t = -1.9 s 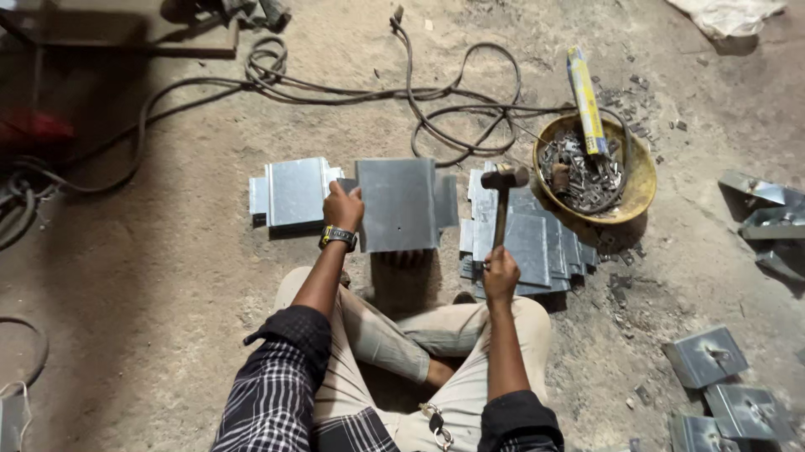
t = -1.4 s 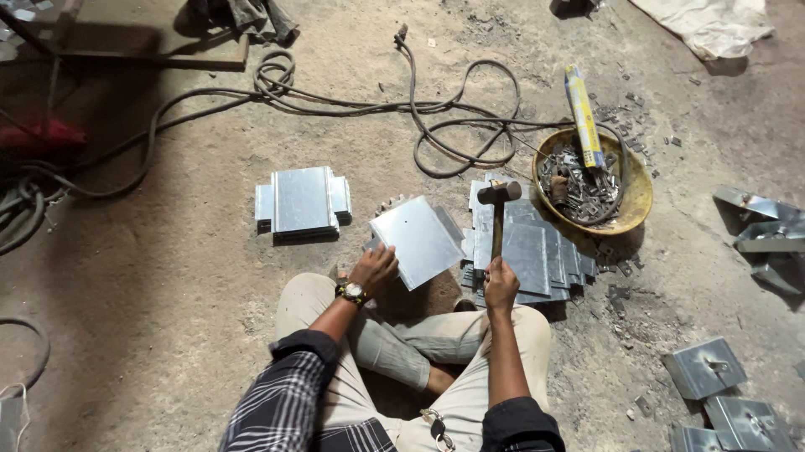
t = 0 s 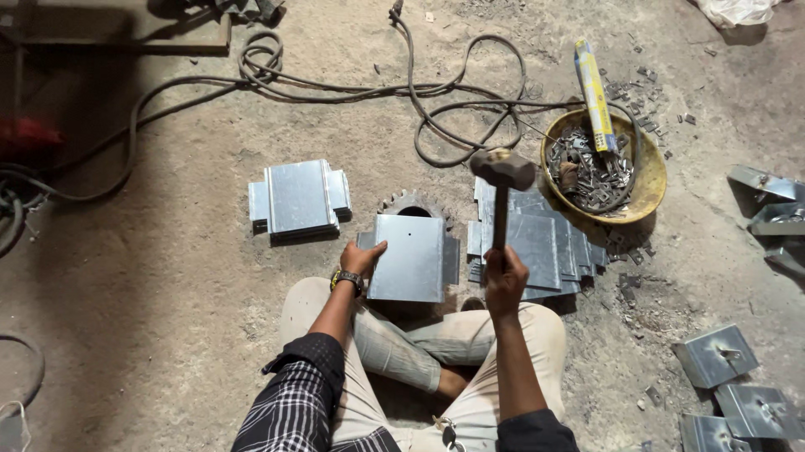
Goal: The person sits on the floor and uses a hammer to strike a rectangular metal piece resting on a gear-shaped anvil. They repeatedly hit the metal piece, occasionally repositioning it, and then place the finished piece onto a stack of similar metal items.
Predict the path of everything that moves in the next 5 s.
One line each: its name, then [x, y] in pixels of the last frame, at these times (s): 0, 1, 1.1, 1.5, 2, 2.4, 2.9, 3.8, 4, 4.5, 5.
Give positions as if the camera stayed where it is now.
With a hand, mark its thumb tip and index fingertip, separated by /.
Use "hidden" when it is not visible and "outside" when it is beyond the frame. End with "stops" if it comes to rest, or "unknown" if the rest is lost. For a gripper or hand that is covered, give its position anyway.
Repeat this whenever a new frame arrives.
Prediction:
small sledgehammer with wooden handle: [501, 201] [487, 199] [487, 199] [499, 195] [466, 203] [439, 225] [464, 213] [491, 206] [492, 219] [513, 224] [507, 222]
galvanized metal plate with side tabs and a hole: [407, 257] [409, 250] [410, 249] [408, 247] [407, 242] [402, 226] [405, 224] [402, 223] [402, 219] stops
left hand: [385, 245]/[365, 247] [387, 239]/[361, 244] [387, 239]/[360, 244] [385, 237]/[361, 243] [385, 230]/[360, 238] [380, 219]/[357, 232] [383, 217]/[356, 226] [381, 209]/[352, 225] [380, 207]/[353, 225] [379, 206]/[350, 223] [377, 202]/[349, 217]
right hand: [492, 250]/[487, 253] [487, 256]/[494, 229] [485, 261]/[491, 232] [494, 254]/[502, 230] [474, 255]/[479, 228] [456, 255]/[461, 234] [466, 260]/[474, 235] [483, 262]/[489, 241] [474, 252]/[473, 249] [481, 253]/[480, 261] [484, 264]/[481, 274]

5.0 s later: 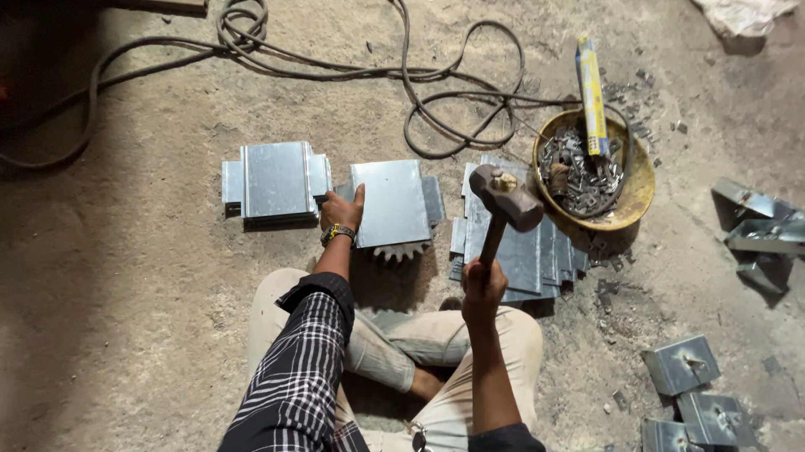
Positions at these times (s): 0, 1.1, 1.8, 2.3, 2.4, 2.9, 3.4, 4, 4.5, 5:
small sledgehammer with wooden handle: [498, 222] [440, 232] [456, 242] [440, 244] [442, 242] [451, 236] [448, 241] [487, 207] [477, 210] [476, 217]
galvanized metal plate with side tabs and a hole: [390, 203] [386, 200] [389, 204] [388, 200] [390, 202] [392, 199] [392, 195] [387, 247] stops
left hand: [363, 187]/[332, 200] [361, 184]/[333, 197] [361, 185]/[332, 196] [361, 182]/[336, 195] [361, 181]/[335, 194] [362, 177]/[335, 188] [364, 179]/[334, 187] [360, 229]/[330, 235] [364, 231]/[329, 235] [367, 230]/[330, 239]
right hand: [471, 265]/[467, 273] [458, 268]/[458, 280] [457, 275]/[457, 285] [461, 279]/[462, 293] [460, 279]/[461, 293] [463, 280]/[460, 294] [457, 284]/[456, 295] [470, 253]/[467, 261] [461, 256]/[463, 263] [461, 259]/[457, 268]

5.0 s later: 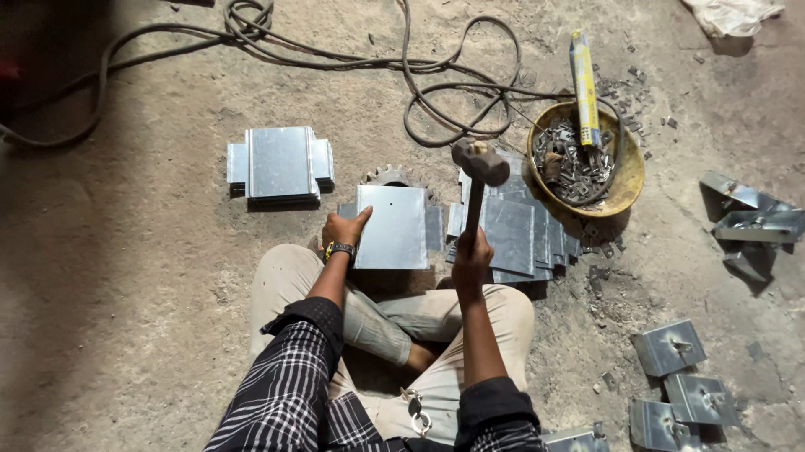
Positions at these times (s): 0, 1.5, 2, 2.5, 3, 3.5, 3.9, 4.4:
small sledgehammer with wooden handle: [477, 192] [460, 184] [466, 192] [461, 188] [463, 182] [443, 192] [433, 203] [434, 204]
galvanized metal plate with side tabs and a hole: [391, 227] [389, 217] [389, 214] [389, 211] [388, 209] [389, 211] [388, 202] [385, 197]
left hand: [373, 209]/[338, 220] [391, 251]/[392, 192] [396, 248]/[391, 189] [396, 246]/[391, 187] [396, 242]/[391, 186] [399, 240]/[391, 184] [398, 236]/[390, 182] [396, 231]/[388, 178]
right hand: [463, 232]/[459, 242] [459, 227]/[458, 238] [456, 227]/[454, 238] [453, 226]/[454, 237] [464, 229]/[460, 240] [446, 228]/[443, 244] [441, 232]/[443, 243] [444, 234]/[447, 247]

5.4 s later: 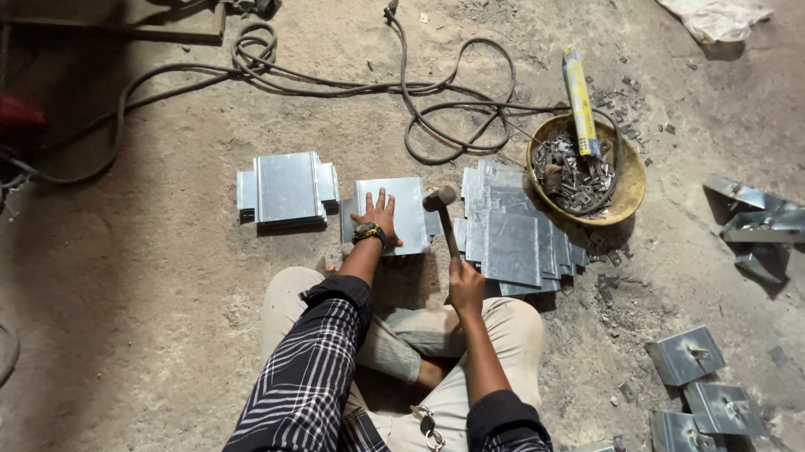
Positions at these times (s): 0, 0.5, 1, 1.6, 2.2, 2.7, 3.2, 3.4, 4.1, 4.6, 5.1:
small sledgehammer with wooden handle: [445, 220] [461, 200] [459, 198] [475, 184] [456, 202] [442, 219] [451, 219] [459, 212] [457, 196] [451, 213] [460, 213]
galvanized metal plate with side tabs and a hole: [391, 216] [390, 224] [385, 223] [378, 219] [379, 217] [380, 214] [383, 213] [381, 210] [391, 200] [392, 201] [379, 209]
left hand: [402, 243]/[391, 192] [397, 255]/[392, 203] [396, 258]/[384, 207] [408, 255]/[397, 198] [408, 250]/[398, 193] [411, 245]/[398, 191] [408, 242]/[390, 186] [401, 239]/[382, 187] [411, 229]/[396, 178] [411, 230]/[396, 179] [414, 206]/[389, 211]
right hand: [453, 256]/[452, 270] [467, 244]/[464, 254] [468, 244]/[465, 258] [474, 235]/[471, 236] [458, 243]/[464, 221] [454, 253]/[458, 232] [458, 257]/[462, 237] [466, 254]/[471, 233] [461, 249]/[465, 225] [458, 256]/[460, 237] [470, 257]/[473, 239]

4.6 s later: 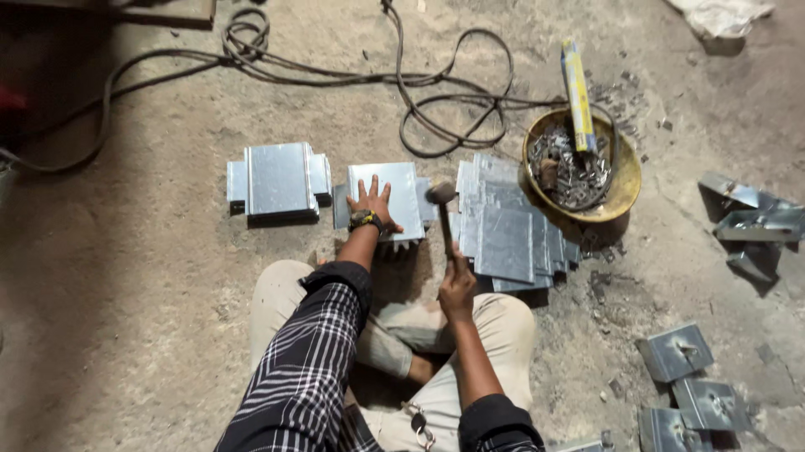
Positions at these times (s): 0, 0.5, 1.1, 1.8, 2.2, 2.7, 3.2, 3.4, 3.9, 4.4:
small sledgehammer with wooden handle: [444, 217] [453, 217] [468, 215] [453, 214] [452, 211] [480, 174] [456, 183] [462, 175] [462, 180] [446, 196]
galvanized metal plate with side tabs and a hole: [384, 202] [370, 209] [363, 194] [365, 210] [381, 226] [390, 238] stops
left hand: [403, 232]/[388, 180] [406, 207]/[381, 211] [337, 203]/[339, 202] [384, 230]/[366, 189] [394, 259]/[393, 203] [398, 273]/[401, 217] [398, 271]/[401, 216] [400, 271]/[399, 217] [372, 241]/[341, 237] [374, 236]/[343, 233]
right hand: [450, 262]/[453, 242] [462, 262]/[466, 244] [468, 259]/[474, 241] [458, 260]/[463, 243] [458, 254]/[462, 235] [474, 231]/[484, 210] [464, 239]/[467, 215] [464, 230]/[471, 207] [465, 240]/[471, 217] [454, 242]/[456, 223]

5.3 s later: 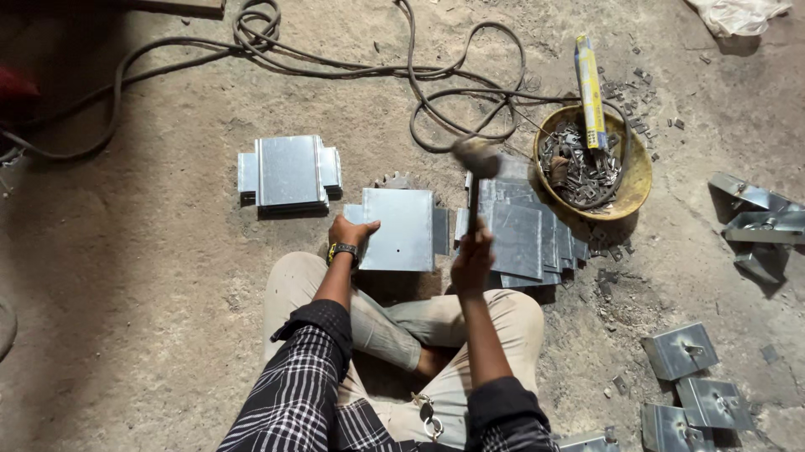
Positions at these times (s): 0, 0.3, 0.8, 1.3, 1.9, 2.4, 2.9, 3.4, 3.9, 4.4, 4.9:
small sledgehammer with wooden handle: [474, 188] [491, 178] [474, 188] [463, 197] [454, 195] [452, 198] [438, 212] [447, 213] [478, 206] [521, 203] [523, 197]
galvanized metal plate with side tabs and a hole: [396, 229] [395, 226] [396, 226] [397, 229] [392, 219] [394, 210] [393, 210] [397, 207] stops
left hand: [379, 225]/[348, 224] [377, 225]/[347, 223] [378, 223]/[347, 222] [377, 222]/[345, 221] [373, 214]/[340, 214] [373, 207]/[341, 207] [374, 203]/[340, 202] stops
right hand: [471, 235]/[473, 223] [484, 235]/[490, 217] [474, 249]/[476, 232] [468, 250]/[470, 234] [462, 251]/[464, 231] [459, 248]/[459, 230] [447, 249]/[449, 228] [454, 253]/[453, 237] [468, 252]/[476, 239] [496, 255]/[505, 243] [493, 253]/[505, 244]

